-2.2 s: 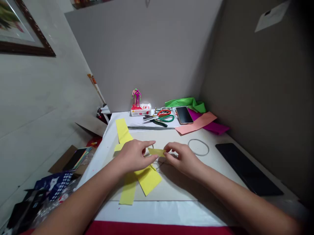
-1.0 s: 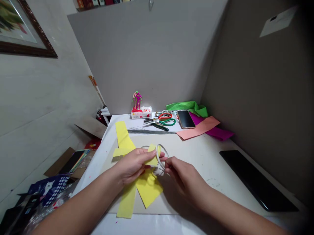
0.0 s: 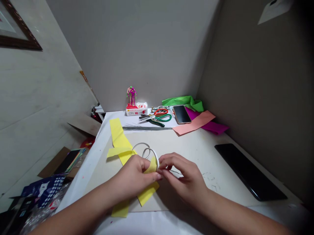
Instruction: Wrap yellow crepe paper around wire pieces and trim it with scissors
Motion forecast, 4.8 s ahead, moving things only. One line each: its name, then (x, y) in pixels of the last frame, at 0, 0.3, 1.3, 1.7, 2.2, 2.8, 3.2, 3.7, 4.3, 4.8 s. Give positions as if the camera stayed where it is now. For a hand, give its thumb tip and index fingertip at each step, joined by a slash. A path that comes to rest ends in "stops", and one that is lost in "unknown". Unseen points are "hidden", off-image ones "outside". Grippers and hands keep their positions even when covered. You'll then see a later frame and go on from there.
thin white tape roll: (151, 161) (152, 161) (160, 168) (162, 168) (162, 166) (159, 165) (156, 161) (155, 158) (163, 163) (164, 163)
left hand: (163, 176)/(147, 180) (165, 176)/(156, 185) (164, 169)/(165, 184) (162, 171)/(165, 187) (163, 174)/(164, 193) (161, 174)/(165, 187) (161, 171)/(164, 182) (163, 170)/(165, 181) (163, 175)/(164, 193) (165, 175)/(169, 197)
right hand: (163, 169)/(160, 169) (165, 171)/(159, 167) (171, 168)/(165, 170) (171, 171)/(167, 174) (173, 173)/(169, 176) (173, 168)/(171, 171) (172, 165)/(168, 165) (174, 168)/(169, 170) (178, 179)/(173, 184) (183, 176)/(178, 184)

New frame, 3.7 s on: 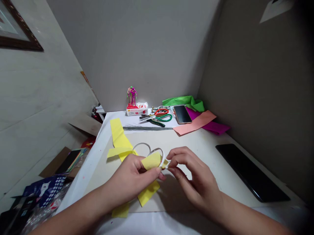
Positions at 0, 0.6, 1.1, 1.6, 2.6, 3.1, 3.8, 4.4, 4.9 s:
small yellow crepe paper piece: (152, 161) (154, 167) (155, 168) (147, 155) (158, 162) (161, 165) (156, 156) (158, 161) (158, 159)
thin white tape roll: (156, 159) (164, 164) (165, 164) (155, 150) (156, 155) (158, 159) (207, 176) (187, 181) (188, 188)
left hand: (164, 171)/(166, 181) (164, 175)/(165, 194) (166, 176)/(170, 197) (159, 159)/(164, 169) (168, 171)/(166, 182) (172, 176)/(172, 182) (158, 162)/(166, 165) (162, 170)/(166, 174) (163, 162)/(154, 178)
right hand: (175, 168)/(170, 171) (179, 180)/(174, 185) (184, 177)/(179, 185) (193, 153)/(192, 148) (176, 150)/(170, 156) (178, 161)/(167, 152) (182, 158)/(178, 164) (166, 166)/(170, 166) (173, 169)/(175, 167)

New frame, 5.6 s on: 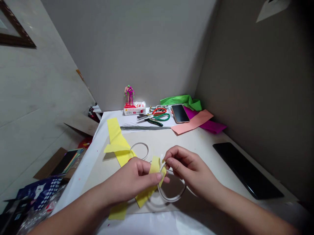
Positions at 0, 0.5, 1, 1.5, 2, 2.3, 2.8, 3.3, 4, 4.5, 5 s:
small yellow crepe paper piece: (156, 168) (154, 166) (156, 164) (155, 181) (153, 153) (149, 150) (161, 166) (159, 177) (159, 182) stops
thin white tape roll: (172, 183) (169, 176) (170, 176) (167, 169) (164, 164) (175, 154) (176, 150) stops
left hand: (167, 174)/(168, 184) (166, 176)/(163, 186) (165, 173)/(166, 182) (167, 191)/(171, 211) (156, 155)/(164, 163) (151, 151)/(158, 152) (166, 169)/(168, 179) (165, 166)/(164, 178) (166, 169)/(171, 163) (166, 170)/(164, 158) (161, 167)/(162, 154)
right hand: (166, 159)/(167, 164) (167, 170)/(163, 166) (174, 170)/(165, 170) (181, 195)/(170, 199) (172, 151)/(175, 141) (176, 143)/(179, 133) (168, 163)/(168, 148) (163, 164)/(164, 166) (160, 167)/(161, 170) stops

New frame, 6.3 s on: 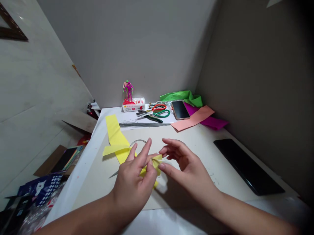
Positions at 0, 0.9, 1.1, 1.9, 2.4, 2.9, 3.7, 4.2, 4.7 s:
small yellow crepe paper piece: (155, 164) (167, 173) (166, 172) (164, 171) (163, 178) (156, 183) (156, 165) (160, 168) (156, 172)
left hand: (151, 162)/(151, 140) (162, 164)/(167, 155) (163, 162)/(170, 163) (161, 163)/(162, 171) (164, 168)/(158, 188) (161, 166)/(146, 180) (159, 161)/(143, 170) (161, 166)/(148, 175) (160, 162)/(147, 173)
right hand: (161, 163)/(163, 141) (168, 157)/(170, 143) (168, 158)/(170, 143) (168, 156)/(170, 147) (168, 164)/(162, 156) (164, 167)/(160, 152) (162, 164)/(162, 154) (164, 158)/(164, 150) (163, 160)/(162, 156)

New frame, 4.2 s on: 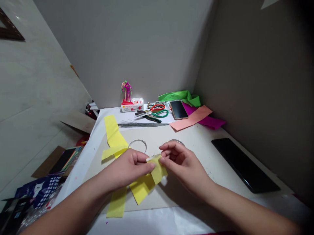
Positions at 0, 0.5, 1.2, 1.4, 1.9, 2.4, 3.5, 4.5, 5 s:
small yellow crepe paper piece: (156, 168) (152, 171) (152, 173) (152, 171) (152, 178) (153, 184) (148, 160) (156, 170) (153, 169)
thin white tape roll: (175, 148) (175, 148) (175, 148) (175, 148) (175, 148) (175, 148) (175, 137) (155, 149) (155, 148)
left hand: (158, 165)/(145, 174) (156, 161)/(144, 173) (157, 165)/(144, 177) (157, 162)/(142, 175) (156, 167)/(143, 177) (154, 172)/(144, 183) (151, 151)/(148, 160) (158, 161)/(158, 165) (156, 158)/(156, 160)
right hand: (160, 158)/(161, 150) (159, 160)/(159, 155) (159, 160)/(159, 157) (158, 159)/(159, 157) (161, 165)/(155, 165) (161, 169)/(156, 170) (179, 145)/(178, 147) (162, 158)/(165, 153) (161, 159)/(163, 155)

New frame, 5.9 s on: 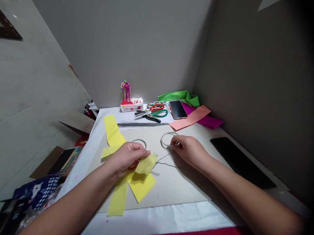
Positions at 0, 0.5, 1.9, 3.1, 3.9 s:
small yellow crepe paper piece: (146, 163) (147, 162) (157, 177) (155, 185) (156, 183)
left hand: (152, 151)/(141, 157) (152, 150)/(144, 157) (158, 166)/(158, 175) (157, 173)/(154, 183) (156, 171)/(154, 180)
right hand: (176, 146)/(172, 146) (166, 148)/(164, 148) (163, 162)/(160, 165) (163, 169)/(161, 174) (162, 165)/(161, 170)

